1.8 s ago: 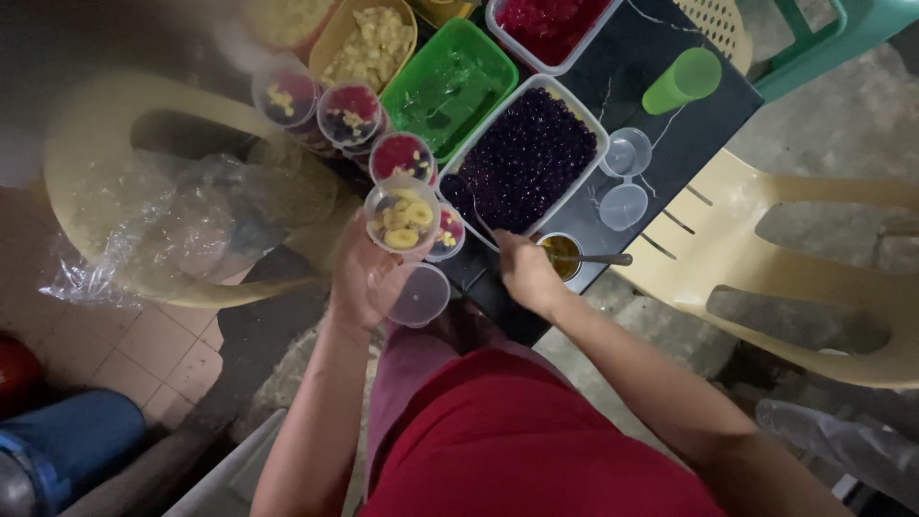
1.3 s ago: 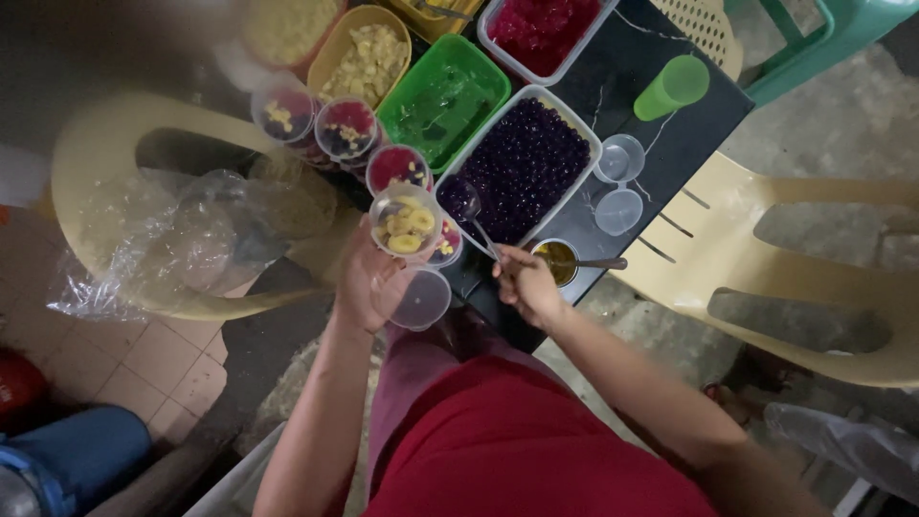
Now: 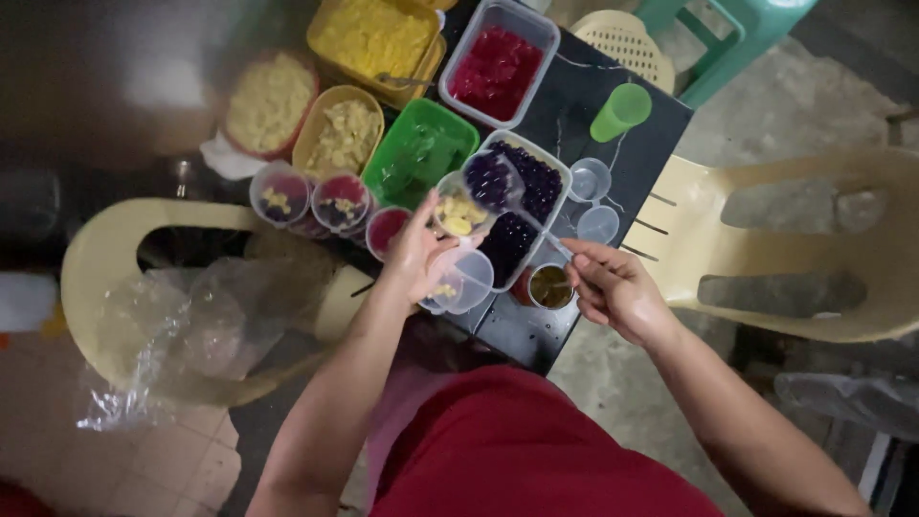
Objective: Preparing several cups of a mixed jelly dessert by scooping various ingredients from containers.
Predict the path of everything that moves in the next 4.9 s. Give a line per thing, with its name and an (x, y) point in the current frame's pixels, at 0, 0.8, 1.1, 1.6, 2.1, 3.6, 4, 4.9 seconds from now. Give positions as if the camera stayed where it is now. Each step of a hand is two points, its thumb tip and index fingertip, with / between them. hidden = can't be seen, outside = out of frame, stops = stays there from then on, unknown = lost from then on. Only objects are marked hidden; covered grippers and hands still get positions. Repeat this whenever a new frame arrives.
clear plastic cup with hinged lid: (462, 210) (445, 170) (434, 163) (403, 140) (289, 86) (299, 86) (306, 86) (310, 92)
large metal serving spoon: (528, 218) (474, 175) (468, 167) (520, 187) (449, 173) (426, 163) stops
small metal spoon: (406, 79) (406, 79) (406, 79) (406, 79) (406, 79) (390, 85) (395, 59) (397, 70)
left hand: (427, 193)/(463, 198) (405, 145)/(443, 153) (397, 141)/(435, 147) (363, 122)/(400, 119) (251, 73)/(291, 68) (265, 66)/(307, 79) (270, 66)/(311, 80) (275, 69)/(311, 84)
right hand: (584, 259)/(560, 247) (564, 235)/(532, 196) (567, 224)/(531, 187) (585, 227)/(565, 208) (476, 159)/(466, 137) (400, 105)/(389, 94) (418, 61)/(417, 70) (418, 77)/(423, 82)

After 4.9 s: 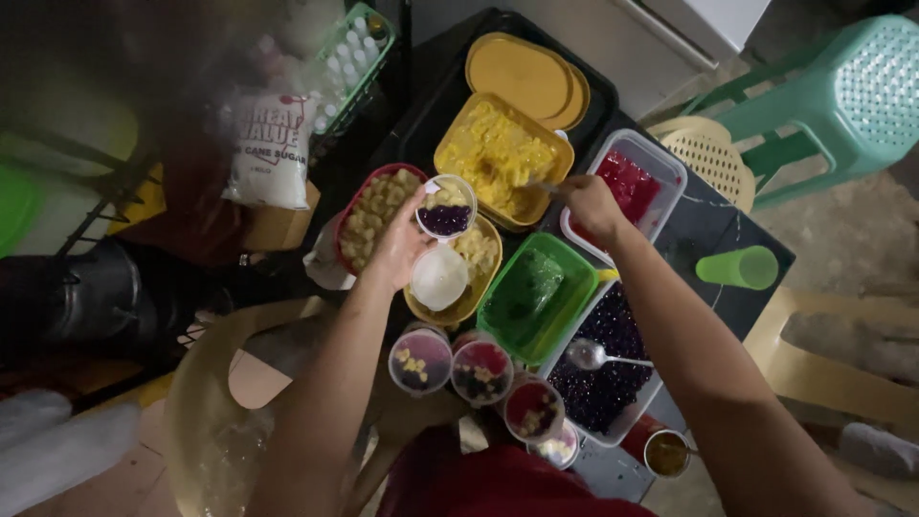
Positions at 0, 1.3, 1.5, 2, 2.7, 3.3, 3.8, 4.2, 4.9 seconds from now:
clear plastic cup with hinged lid: (445, 207) (473, 194) (469, 191) (473, 190) (467, 184) (468, 182) (548, 204) (550, 213) (547, 218)
large metal serving spoon: (620, 359) (620, 359) (620, 359) (620, 359) (620, 359) (620, 359) (629, 353) (691, 382) (630, 236)
small metal spoon: (538, 185) (500, 174) (496, 170) (489, 177) (491, 170) (521, 219) hidden hidden hidden
left hand: (417, 187)/(441, 191) (445, 171)/(479, 192) (440, 171)/(475, 192) (440, 168)/(474, 183) (434, 166)/(474, 179) (436, 166)/(478, 184) (529, 184)/(538, 186) (538, 189)/(542, 195) (532, 196)/(548, 223)
right hand: (557, 193)/(557, 194) (549, 188)/(530, 169) (559, 192)/(528, 165) (541, 207)/(512, 175) (557, 204)/(528, 171) (553, 237)/(554, 209) (655, 363)/(657, 350) (715, 396)/(718, 379) (603, 266)/(611, 241)

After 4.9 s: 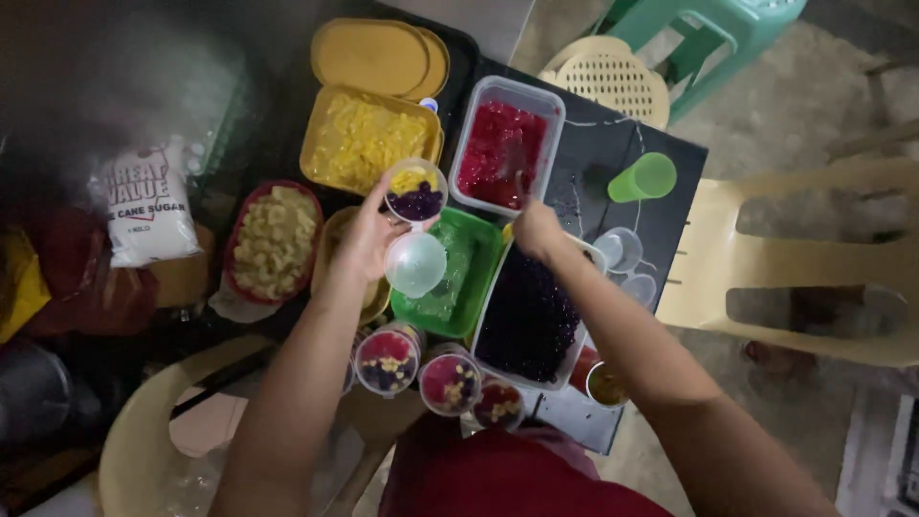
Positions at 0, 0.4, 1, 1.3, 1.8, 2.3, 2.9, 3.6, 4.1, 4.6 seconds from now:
clear plastic cup with hinged lid: (415, 191) (419, 187) (422, 189) (421, 189) (424, 192) (443, 193) (462, 207) (440, 210) (425, 250) (575, 355)
large metal serving spoon: (518, 182) (484, 183) (484, 186) (477, 192) (491, 205) (523, 198) (515, 249) (543, 215) (532, 186) (532, 186)
left hand: (383, 175)/(425, 195) (387, 168)/(428, 187) (388, 170)/(427, 187) (387, 173)/(427, 191) (391, 174)/(429, 193) (411, 170)/(442, 191) (428, 185)/(462, 199) (408, 196)/(450, 213) (383, 248)/(435, 239) (552, 371)/(568, 343)
right hand: (518, 220)/(520, 191) (492, 235)/(488, 198) (492, 234)/(481, 212) (482, 238)/(482, 214) (510, 230)/(495, 224) (572, 248)/(550, 222) (586, 288)/(560, 250) (573, 263)/(559, 228) (583, 287)/(580, 255) (639, 375)/(648, 347)

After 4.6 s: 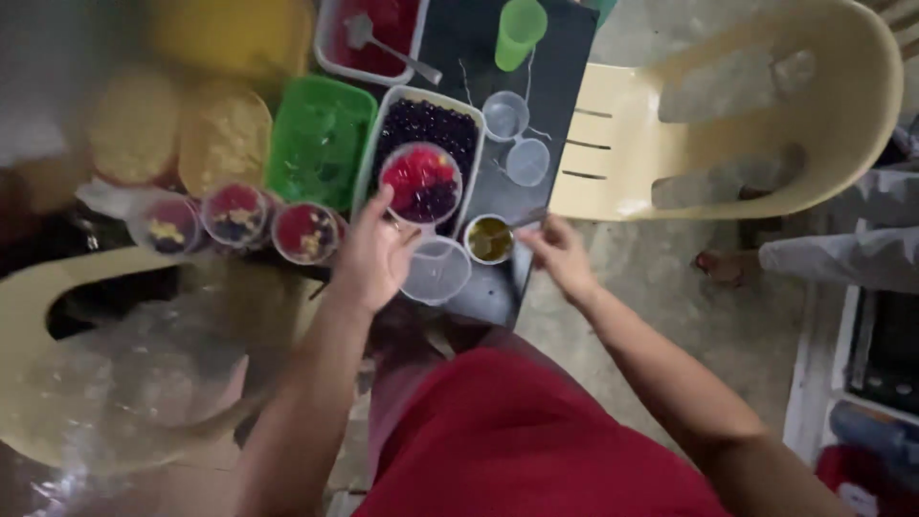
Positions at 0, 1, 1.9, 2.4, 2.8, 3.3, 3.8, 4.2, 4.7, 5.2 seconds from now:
clear plastic cup with hinged lid: (421, 185) (442, 239) (468, 233) (440, 226) (463, 230) (461, 257) (438, 280) (418, 321) (374, 273) (381, 276)
metal tablespoon: (523, 225) (557, 241) (546, 229) (537, 241) (533, 239) (528, 236) stops
left hand: (388, 191)/(422, 184) (411, 243)/(434, 231) (433, 233)/(462, 224) (408, 228)/(434, 218) (419, 226)/(460, 218) (428, 213)/(449, 227) (413, 237)/(419, 253) (389, 297)/(399, 296) (371, 287)/(353, 280) (345, 304)/(327, 293)
right hand: (526, 237)/(536, 214) (595, 234)/(579, 235) (592, 231)/(573, 225) (585, 226)/(566, 226) (505, 306)/(493, 292) (477, 261)/(470, 224) (465, 256)/(448, 243) (431, 292)/(424, 295) (440, 262)/(427, 251) (548, 157)/(552, 132)

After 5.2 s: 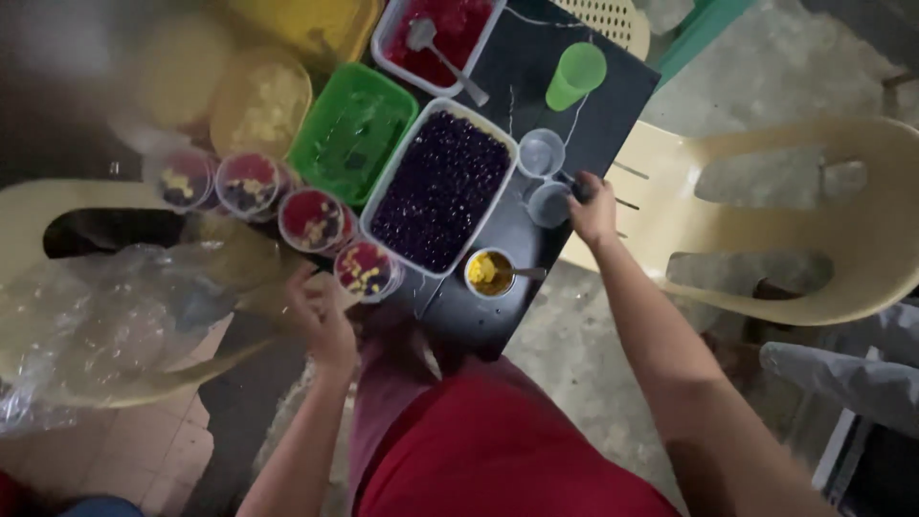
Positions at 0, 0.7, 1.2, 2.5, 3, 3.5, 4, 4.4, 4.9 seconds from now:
clear plastic cup with hinged lid: (540, 154) (492, 108) (253, 77) (181, 100) (195, 113) (191, 110) (185, 106) (194, 107) (204, 104)
large metal serving spoon: (448, 62) (448, 62) (448, 62) (407, 31) (271, 120) (255, 108) (256, 134) (275, 144) (219, 61)
left hand: (329, 284)/(314, 268) (456, 170)/(451, 141) (227, 98)/(234, 87) (128, 102)/(171, 113) (146, 116)/(191, 124) (139, 110)/(185, 115) (133, 107)/(176, 108) (140, 107)/(185, 117) (168, 119)/(194, 117)
right hand: (569, 196)/(580, 173) (531, 147)/(521, 147) (436, 103)/(438, 96) (433, 53)/(428, 42) (298, 159)/(303, 150) (267, 131)/(285, 139) (281, 142)/(264, 141) (301, 136)/(287, 144) (263, 78)/(243, 68)

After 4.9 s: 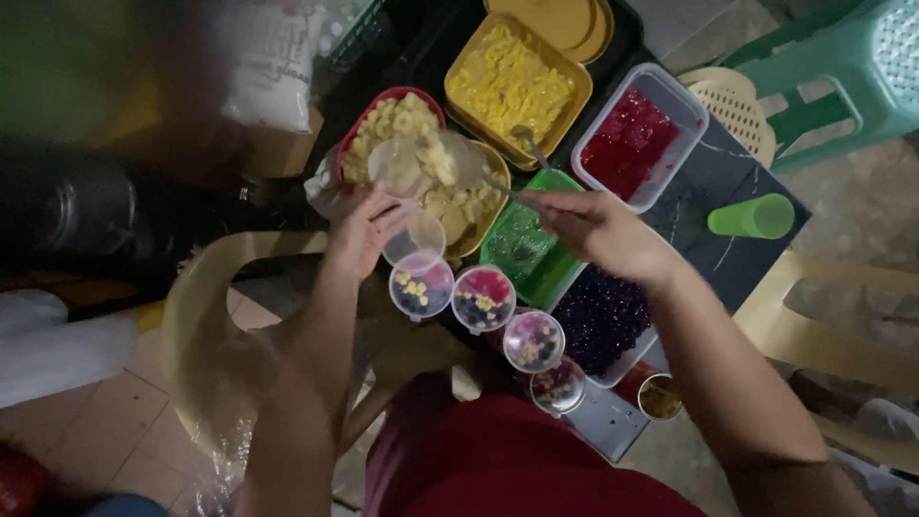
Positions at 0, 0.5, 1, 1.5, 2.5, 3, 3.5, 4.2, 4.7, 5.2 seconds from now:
clear plastic cup with hinged lid: (401, 168) (412, 163) (397, 160) (388, 164) (393, 162) (384, 160) (449, 150) (556, 205) (660, 300) (671, 332)
large metal serving spoon: (495, 185) (492, 170) (469, 222) (473, 219) (480, 233) (513, 207) (523, 161) (665, 263) (757, 393) (775, 451)
left hand: (375, 187)/(392, 182) (383, 183)/(402, 177) (368, 179)/(398, 185) (358, 185)/(387, 187) (367, 182)/(392, 175) (359, 180)/(373, 175) (417, 164)/(423, 159) (511, 223)/(519, 215) (621, 323)/(617, 307) (638, 360)/(635, 329)
right hand: (549, 223)/(520, 199) (557, 213)/(522, 180) (495, 232)/(503, 235) (509, 222)/(490, 227) (515, 242)/(496, 238) (567, 226)/(535, 220) (583, 211)/(549, 179) (737, 354)/(713, 306) (821, 476)/(801, 428) outside/(830, 485)

